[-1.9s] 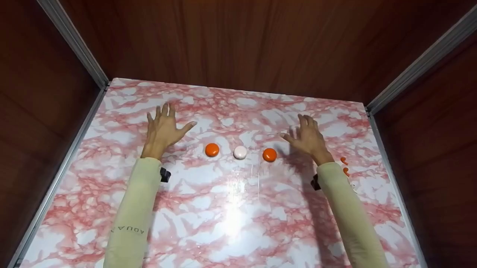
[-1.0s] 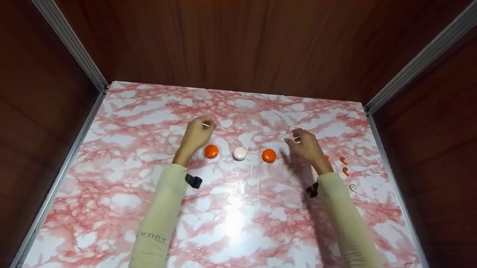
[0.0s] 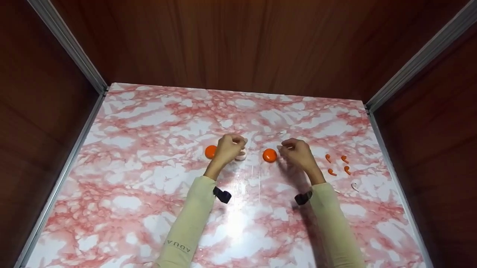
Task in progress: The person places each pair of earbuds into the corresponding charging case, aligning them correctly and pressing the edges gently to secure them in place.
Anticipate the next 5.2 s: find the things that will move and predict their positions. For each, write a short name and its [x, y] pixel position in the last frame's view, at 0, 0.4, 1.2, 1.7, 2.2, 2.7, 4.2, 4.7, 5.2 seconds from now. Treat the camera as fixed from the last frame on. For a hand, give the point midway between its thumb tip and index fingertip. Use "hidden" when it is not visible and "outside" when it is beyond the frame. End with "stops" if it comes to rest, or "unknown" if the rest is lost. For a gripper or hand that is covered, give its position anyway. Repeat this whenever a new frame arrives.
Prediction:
left hand: [251, 138] [259, 144] [267, 151] [265, 150] [268, 153] [270, 151] [270, 150] [267, 153] [266, 154]
right hand: [284, 143] [282, 146] [279, 149] [279, 148] [278, 150] [280, 149] [277, 149] [274, 149] [270, 150]

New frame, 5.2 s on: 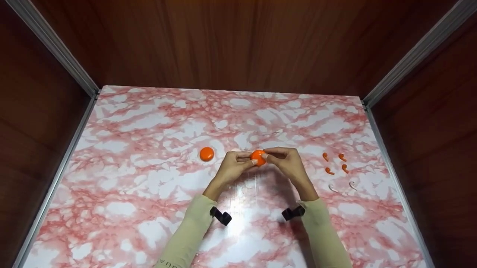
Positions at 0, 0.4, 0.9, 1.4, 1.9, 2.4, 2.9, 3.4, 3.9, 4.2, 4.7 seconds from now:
right hand: [266, 151] [264, 151] [266, 150] [267, 148] [269, 149] [274, 147] [297, 146] [312, 146] [321, 148] [321, 152] [324, 155]

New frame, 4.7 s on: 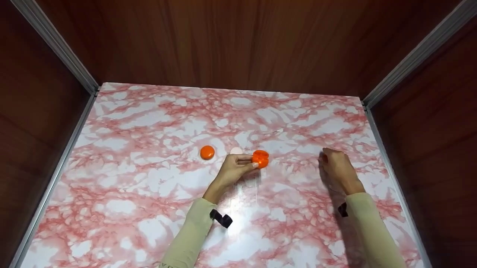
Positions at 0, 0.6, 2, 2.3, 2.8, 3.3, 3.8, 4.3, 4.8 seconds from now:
orange earbud: hidden hidden hidden hidden [301, 150] [289, 148] [283, 149] [277, 149] [270, 151]
right hand: [324, 155] [329, 156] [321, 151] [316, 146] [304, 146] [292, 146] [286, 146] [281, 145] [274, 148]

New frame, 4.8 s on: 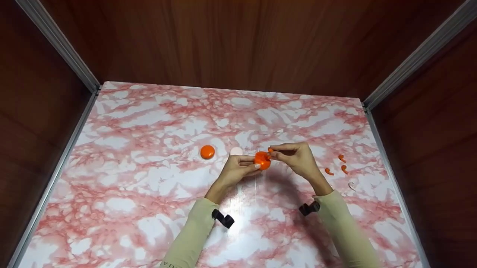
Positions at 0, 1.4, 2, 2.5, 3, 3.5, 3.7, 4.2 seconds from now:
orange earbud: [270, 151] [260, 159] hidden hidden hidden hidden hidden hidden
right hand: [274, 148] [265, 157] [272, 153] [295, 147] [318, 147] [334, 156] [338, 151] [341, 156]

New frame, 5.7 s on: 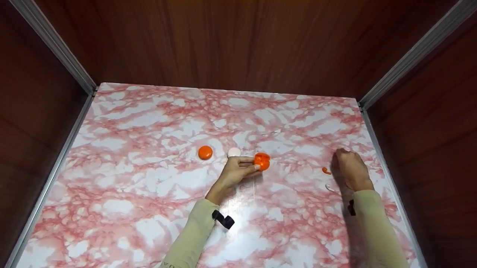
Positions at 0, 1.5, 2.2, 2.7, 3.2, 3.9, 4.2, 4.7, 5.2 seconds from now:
orange earbud: hidden [305, 146] [285, 150] [276, 151] [270, 154] [267, 158] hidden hidden hidden
right hand: [344, 158] [308, 145] [288, 147] [278, 150] [272, 153] [268, 156] [271, 156] [271, 157] [276, 149]

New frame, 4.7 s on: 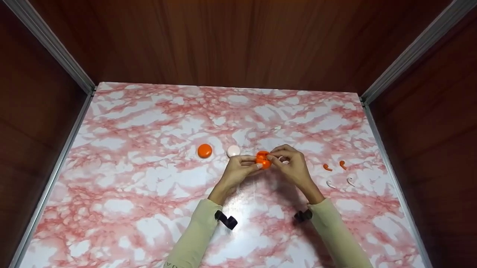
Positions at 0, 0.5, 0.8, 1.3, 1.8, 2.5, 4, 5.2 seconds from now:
left hand: [266, 160] [265, 160] [265, 161] [265, 161] [264, 160] [263, 159] [268, 155] [270, 151]
right hand: [271, 154] [275, 147] [272, 150] [271, 151] [269, 150] [270, 152] [275, 150] [275, 145]

